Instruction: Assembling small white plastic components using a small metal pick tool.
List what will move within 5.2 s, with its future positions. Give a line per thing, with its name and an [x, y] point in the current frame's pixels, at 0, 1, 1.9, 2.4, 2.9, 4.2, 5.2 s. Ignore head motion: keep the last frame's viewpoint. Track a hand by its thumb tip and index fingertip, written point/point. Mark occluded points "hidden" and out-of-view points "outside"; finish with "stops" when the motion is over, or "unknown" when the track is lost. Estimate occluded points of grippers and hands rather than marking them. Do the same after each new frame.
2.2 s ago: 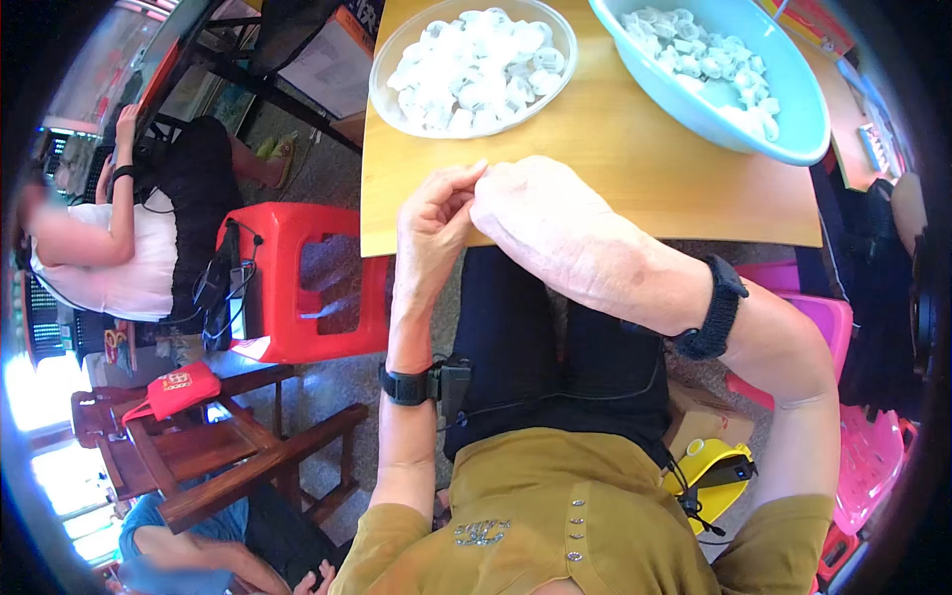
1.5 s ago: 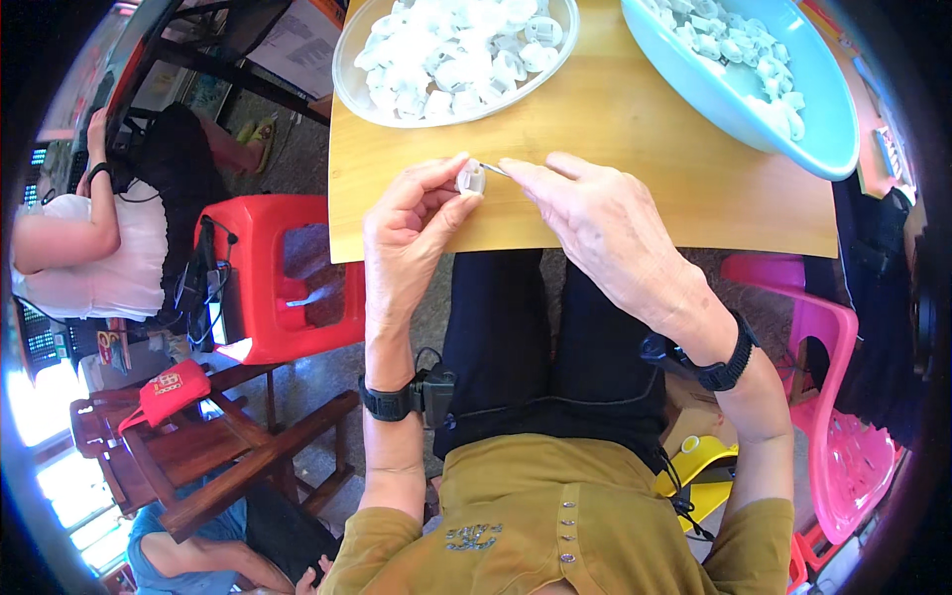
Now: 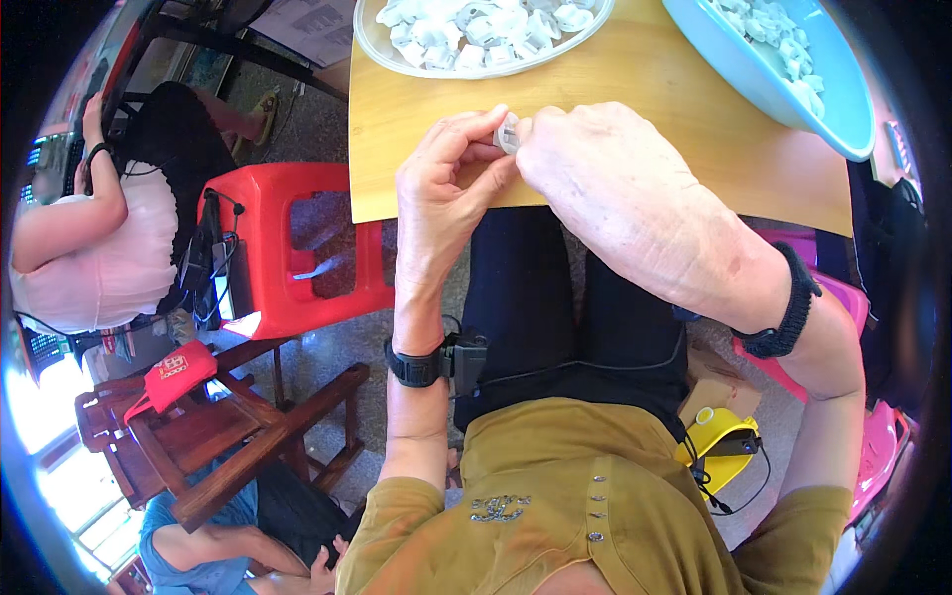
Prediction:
small white plastic component: [507, 137] [481, 124] [489, 134] [492, 137] [493, 133] [499, 135] [500, 137]
left hand: [510, 159]/[502, 112] [471, 132]/[471, 97] [498, 162]/[487, 108] [500, 165]/[494, 109] stops
right hand: [546, 186]/[544, 169] [560, 161]/[544, 141] [565, 163]/[547, 149] [562, 177]/[535, 145] [563, 160]/[548, 146] [567, 170]/[548, 144] [569, 178]/[552, 158]

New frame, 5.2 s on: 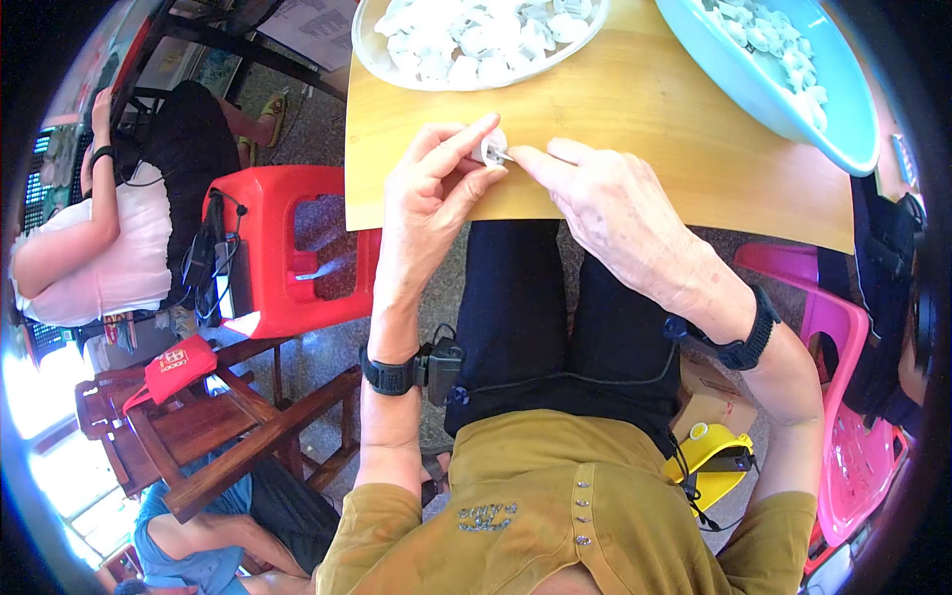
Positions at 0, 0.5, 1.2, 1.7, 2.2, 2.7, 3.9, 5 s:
right hand: [560, 192]/[542, 171] [557, 193]/[545, 177] [566, 202]/[546, 166] [558, 194]/[548, 171] [563, 194]/[528, 150] unknown

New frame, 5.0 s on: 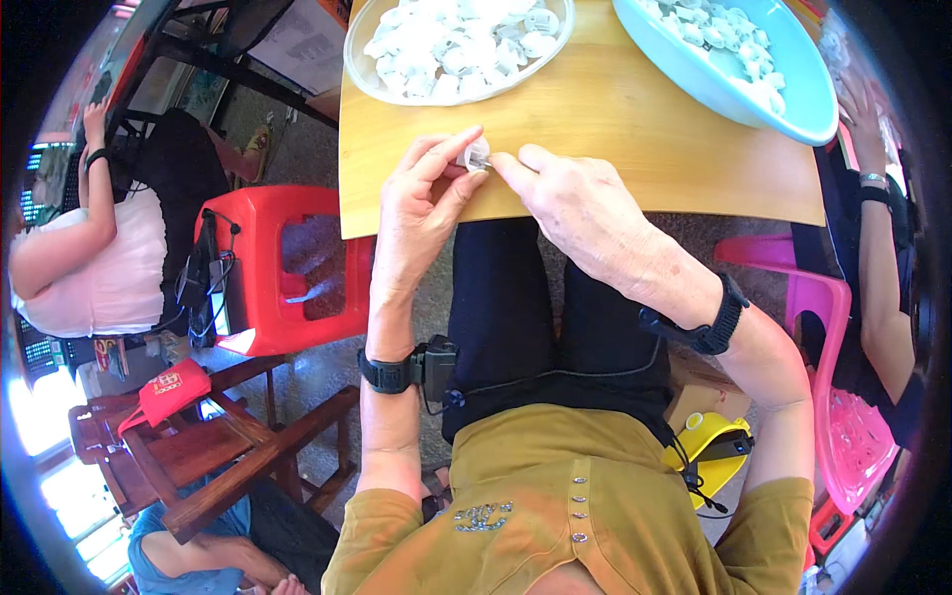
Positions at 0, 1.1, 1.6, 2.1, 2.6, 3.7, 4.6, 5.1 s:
small white plastic component: [476, 155] [486, 154] [494, 162] [483, 159] [445, 162] [474, 162] stops
small metal pick tool: [488, 164] hidden hidden [508, 173] [531, 174] hidden [488, 168] [492, 167]
left hand: [479, 179]/[478, 132] [489, 178]/[486, 131] [497, 183]/[493, 134] [490, 186]/[483, 143] [462, 184]/[434, 143] [480, 182]/[471, 148] [477, 195]/[465, 168] [476, 190]/[465, 164]
right hand: [535, 198]/[522, 174] [545, 202]/[519, 161] [561, 205]/[523, 152] [570, 218]/[532, 168] [569, 210]/[545, 170] [535, 186]/[515, 167] [525, 189]/[523, 193] [513, 175]/[510, 177]

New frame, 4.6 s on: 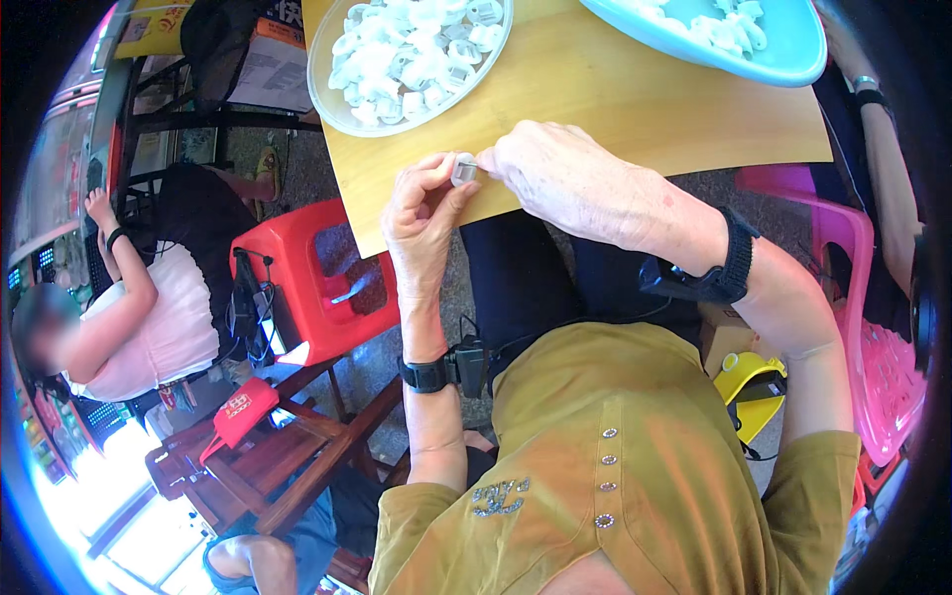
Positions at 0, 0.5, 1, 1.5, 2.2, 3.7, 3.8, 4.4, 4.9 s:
right hand: [511, 178]/[512, 180] [497, 167]/[497, 166] [505, 177]/[511, 175] [505, 170]/[502, 170] [537, 174]/[514, 156] [505, 172]/[511, 170] [505, 169]/[505, 165] [506, 168]/[498, 167] [520, 165]/[527, 157]

